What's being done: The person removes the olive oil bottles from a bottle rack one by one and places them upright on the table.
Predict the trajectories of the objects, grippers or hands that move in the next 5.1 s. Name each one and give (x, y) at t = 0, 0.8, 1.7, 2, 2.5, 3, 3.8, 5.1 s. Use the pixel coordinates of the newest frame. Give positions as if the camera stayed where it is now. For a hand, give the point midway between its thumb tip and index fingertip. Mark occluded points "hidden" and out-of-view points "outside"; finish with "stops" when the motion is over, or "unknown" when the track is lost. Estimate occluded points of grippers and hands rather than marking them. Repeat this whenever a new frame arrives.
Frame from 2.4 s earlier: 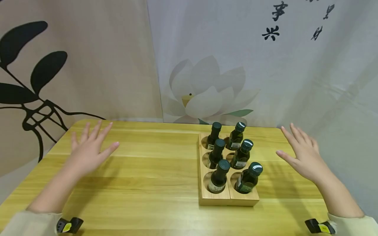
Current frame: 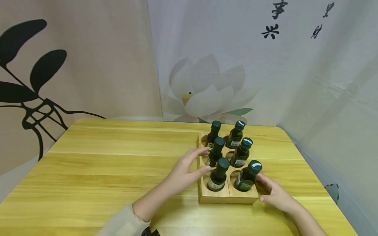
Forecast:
round dark olive oil bottle: (218, 176) (218, 176) (218, 176) (218, 173) (212, 162) (198, 143) (187, 137) (184, 142)
left hand: (207, 157) (220, 164) (221, 164) (221, 160) (214, 148) (197, 128) (186, 122) (182, 130)

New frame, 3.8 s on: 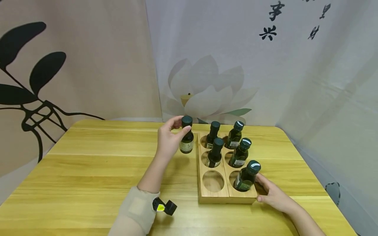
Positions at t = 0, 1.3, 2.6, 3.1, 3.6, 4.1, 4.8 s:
round dark olive oil bottle: (215, 153) (215, 153) (215, 153) (215, 155) (215, 154) (211, 148) (194, 144)
left hand: (185, 122) (181, 130) (214, 141) (216, 144) (216, 142) (212, 133) (193, 130)

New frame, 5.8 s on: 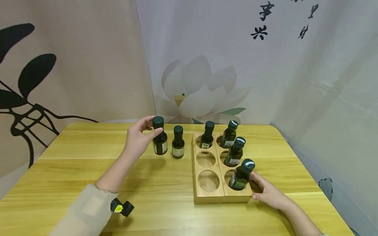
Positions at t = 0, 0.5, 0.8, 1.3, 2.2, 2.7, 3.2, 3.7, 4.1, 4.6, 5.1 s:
round dark olive oil bottle: (160, 138) (157, 136) (157, 139) (157, 144) stops
left hand: (157, 123) (153, 121) (154, 126) (154, 132) (176, 117) (200, 122) (208, 124) (207, 125) (208, 126) (210, 120) (209, 114)

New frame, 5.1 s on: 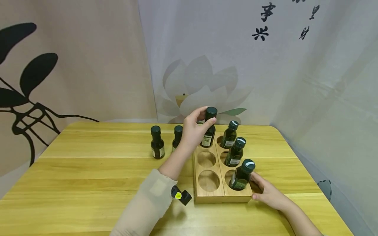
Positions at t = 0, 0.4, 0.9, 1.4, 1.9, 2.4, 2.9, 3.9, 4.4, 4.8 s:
round dark olive oil bottle: (209, 129) (200, 131) (180, 134) (154, 140) (140, 142) (135, 138) (134, 140) (135, 144) stops
left hand: (210, 114) (202, 114) (180, 116) (152, 122) (137, 125) (131, 123) (130, 126) (130, 129) (129, 116) (140, 113)

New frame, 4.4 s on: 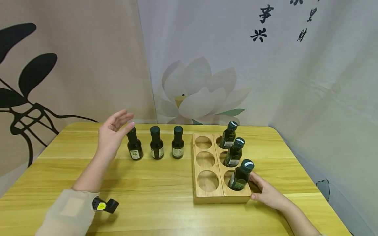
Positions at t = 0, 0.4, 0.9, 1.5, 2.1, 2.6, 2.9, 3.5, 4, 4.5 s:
square green olive oil bottle: (240, 176) (240, 176) (240, 176) (240, 176) (240, 176) (240, 176) (241, 177) (242, 173) (239, 163) (220, 153)
left hand: (128, 116) (140, 113) (172, 127) (220, 149) (241, 160) (245, 164) (246, 164) (247, 157) (244, 147) (223, 136)

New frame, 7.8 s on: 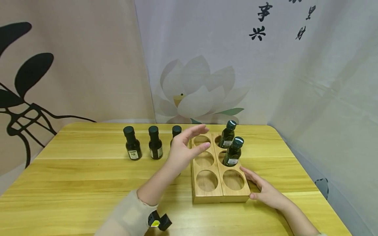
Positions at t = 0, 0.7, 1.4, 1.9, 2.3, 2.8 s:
square green olive oil bottle: (233, 153) (233, 153) (233, 153) (235, 153) (234, 151) (234, 143)
left hand: (205, 135) (229, 140) (236, 142) (236, 140) (236, 136) (237, 127)

